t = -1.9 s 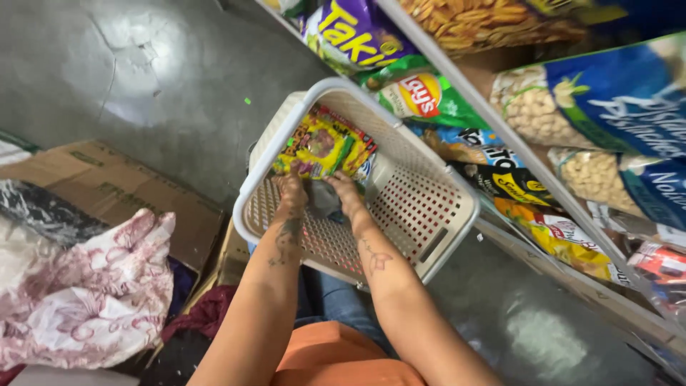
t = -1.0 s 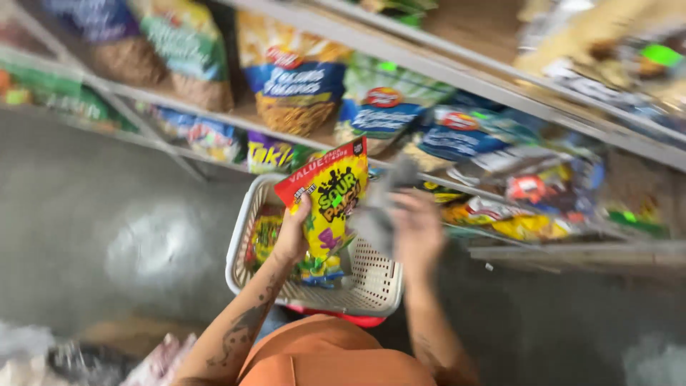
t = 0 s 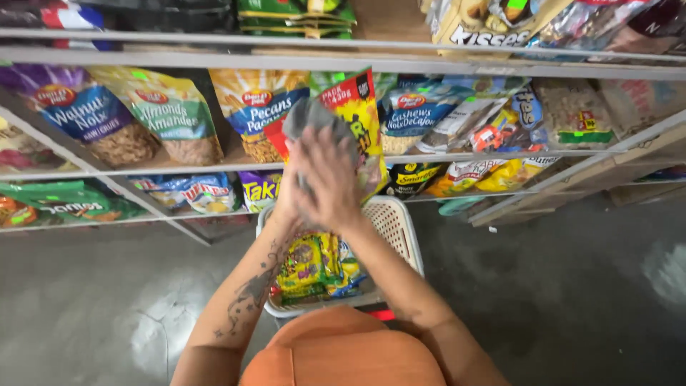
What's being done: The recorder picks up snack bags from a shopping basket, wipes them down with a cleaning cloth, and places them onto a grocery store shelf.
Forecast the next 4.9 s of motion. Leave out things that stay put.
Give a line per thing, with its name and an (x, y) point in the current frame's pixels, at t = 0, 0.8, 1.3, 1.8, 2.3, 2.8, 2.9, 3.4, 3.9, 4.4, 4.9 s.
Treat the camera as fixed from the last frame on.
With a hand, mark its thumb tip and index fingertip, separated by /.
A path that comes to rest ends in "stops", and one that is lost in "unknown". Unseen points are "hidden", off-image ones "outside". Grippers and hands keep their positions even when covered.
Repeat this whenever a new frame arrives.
yellow Sour Patch Kids bag: (348, 129) (345, 128) (345, 151) (320, 180) (294, 168) (299, 138) (332, 142) (303, 175) (322, 177) (327, 179) (360, 174)
gray cleaning cloth: (318, 139) (373, 170) (391, 220) (384, 207) (333, 165) (304, 180) (297, 183) (358, 194) (355, 151) (361, 163) (364, 152)
left hand: (288, 151)/(320, 137) (306, 138)/(341, 129) (299, 121)/(333, 124) (318, 174)/(340, 173) (288, 171)/(309, 160) (212, 196)/(230, 173) (204, 204)/(220, 179) (265, 196)/(265, 170) (292, 198)/(287, 168) (319, 160)/(326, 145) (331, 175)/(340, 179)
right hand: (299, 184)/(305, 141) (350, 189)/(371, 157) (388, 180)/(383, 162) (381, 196)/(382, 174) (334, 163)/(342, 126) (292, 192)/(313, 145) (284, 202)/(296, 159) (379, 176)/(368, 161) (337, 148)/(327, 116) (337, 159)/(345, 123) (386, 189)/(379, 176)

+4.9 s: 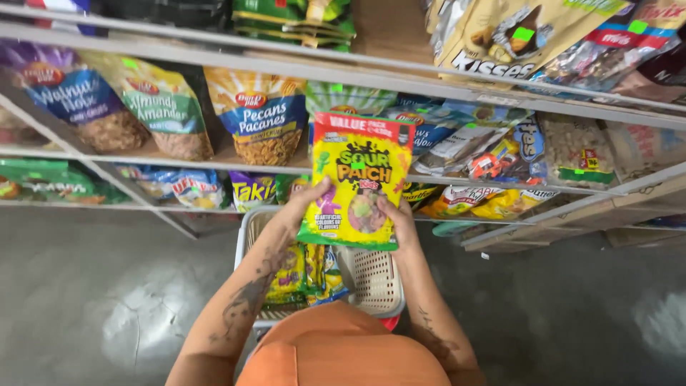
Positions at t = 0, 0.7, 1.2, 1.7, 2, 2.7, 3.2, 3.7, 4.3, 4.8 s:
yellow Sour Patch Kids bag: (357, 180) (345, 199) (330, 160) (347, 152) (327, 162) (333, 180) (342, 189) outside outside outside
gray cleaning cloth: (362, 158) (369, 142) (372, 157) (335, 163) (365, 144) (371, 184) (374, 233) (416, 83) outside (397, 4)
left hand: (326, 178)/(336, 182) (338, 215)/(342, 167) (311, 171)/(327, 153) (309, 170)/(328, 159) (316, 172)/(336, 165) (305, 176)/(338, 174) (308, 193)/(332, 187) outside outside outside
right hand: (381, 199)/(376, 184) (354, 155)/(351, 130) (351, 179)/(363, 145) (324, 186)/(335, 151) (338, 158)/(347, 126) (361, 160)/(365, 135) (374, 207)/(384, 176) (432, 18)/outside outside outside

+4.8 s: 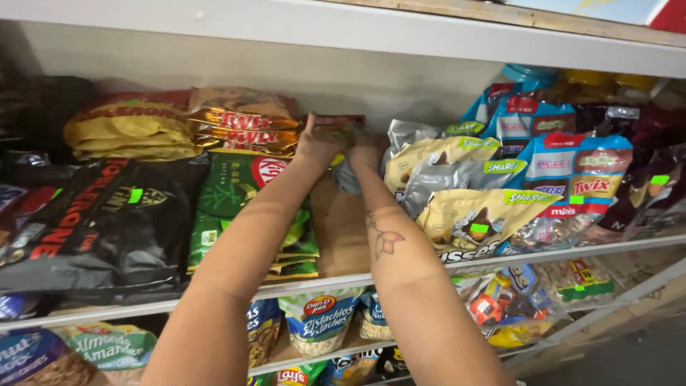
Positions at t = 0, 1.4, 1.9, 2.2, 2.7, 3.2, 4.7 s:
gray cleaning cloth: (346, 177) outside outside outside outside outside outside
left hand: (336, 150)/(342, 134) outside outside outside outside (278, 369)/(300, 347) (244, 383)/(278, 352)
right hand: (349, 142)/(353, 126) outside outside outside outside outside/(287, 354) (332, 382)/(338, 348)

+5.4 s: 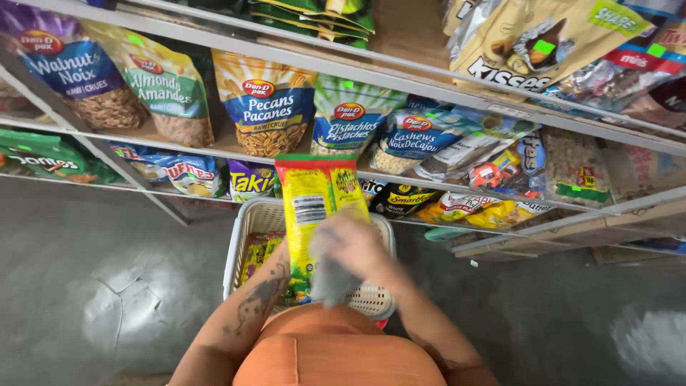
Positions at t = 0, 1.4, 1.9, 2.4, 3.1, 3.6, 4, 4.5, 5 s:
yellow Sour Patch Kids bag: (319, 209) (338, 175) (348, 188) (331, 178) (312, 156) (312, 162) (337, 176) (349, 171) (321, 186)
gray cleaning cloth: (334, 268) (325, 204) (392, 227) (388, 198) (353, 113) (357, 135) (346, 199) (379, 226) (368, 227)
left hand: (313, 197)/(335, 201) (303, 173)/(323, 140) (336, 180)/(326, 155) (332, 175)/(341, 168) (246, 205)/(274, 193) (224, 229)/(263, 213) (310, 151)/(341, 148) (303, 148)/(339, 147) (293, 174)/(336, 166)
right hand: (322, 244)/(325, 230) (310, 174)/(336, 132) (380, 180)/(384, 158) (391, 151)/(398, 145) (327, 147)/(336, 110) (330, 159)/(338, 123) (315, 171)/(325, 129) (379, 195)/(384, 174) (366, 201)/(371, 175)

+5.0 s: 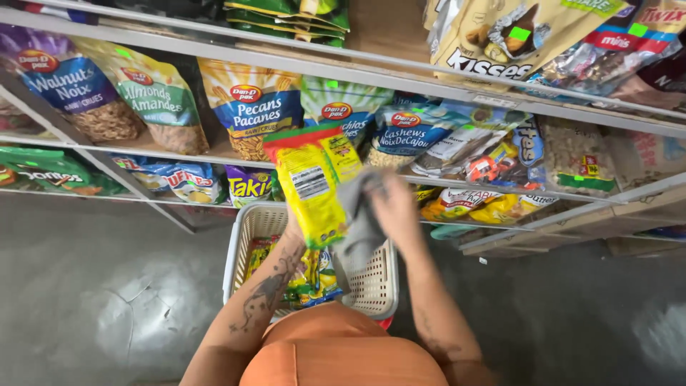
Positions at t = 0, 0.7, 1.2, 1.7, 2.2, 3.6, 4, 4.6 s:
yellow Sour Patch Kids bag: (316, 182) (333, 159) (364, 172) (350, 181) (378, 3) outside hidden hidden
yellow Sour Patch Kids bag: (295, 273) (295, 273) (295, 273) (295, 273) (295, 273) (295, 273) (295, 273) (280, 243)
gray cleaning cloth: (361, 220) (325, 181) (363, 175) (397, 170) (390, 151) hidden hidden (326, 272)
left hand: (287, 171)/(330, 162) (297, 185)/(316, 164) (332, 172)/(335, 146) (335, 195)/(340, 185) (355, 24)/outside outside (367, 61)/(358, 45) (290, 252)/(286, 257)
right hand: (359, 194)/(362, 168) (297, 197)/(297, 154) (347, 193)/(364, 164) (374, 189)/(385, 163) (418, 60)/(428, 31) outside (362, 25)/(360, 12) (323, 262)/(320, 259)

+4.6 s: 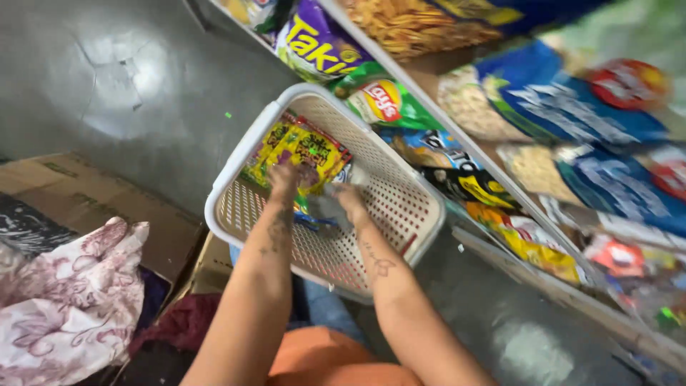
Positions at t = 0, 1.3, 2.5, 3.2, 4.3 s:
yellow Sour Patch Kids bag: (303, 159) (336, 261) (523, 142) (467, 217) (523, 364)
gray cleaning cloth: (327, 207) (387, 340) (373, 315) (465, 310) outside
left hand: (307, 174)/(298, 173) (327, 258)/(351, 239) (212, 288)/(278, 265) (241, 302)/(304, 287) (579, 188)/(570, 211)
right hand: (331, 195)/(330, 188) (411, 283)/(407, 256) (310, 369)/(537, 252) (527, 295)/(666, 283) (564, 351)/(548, 317)

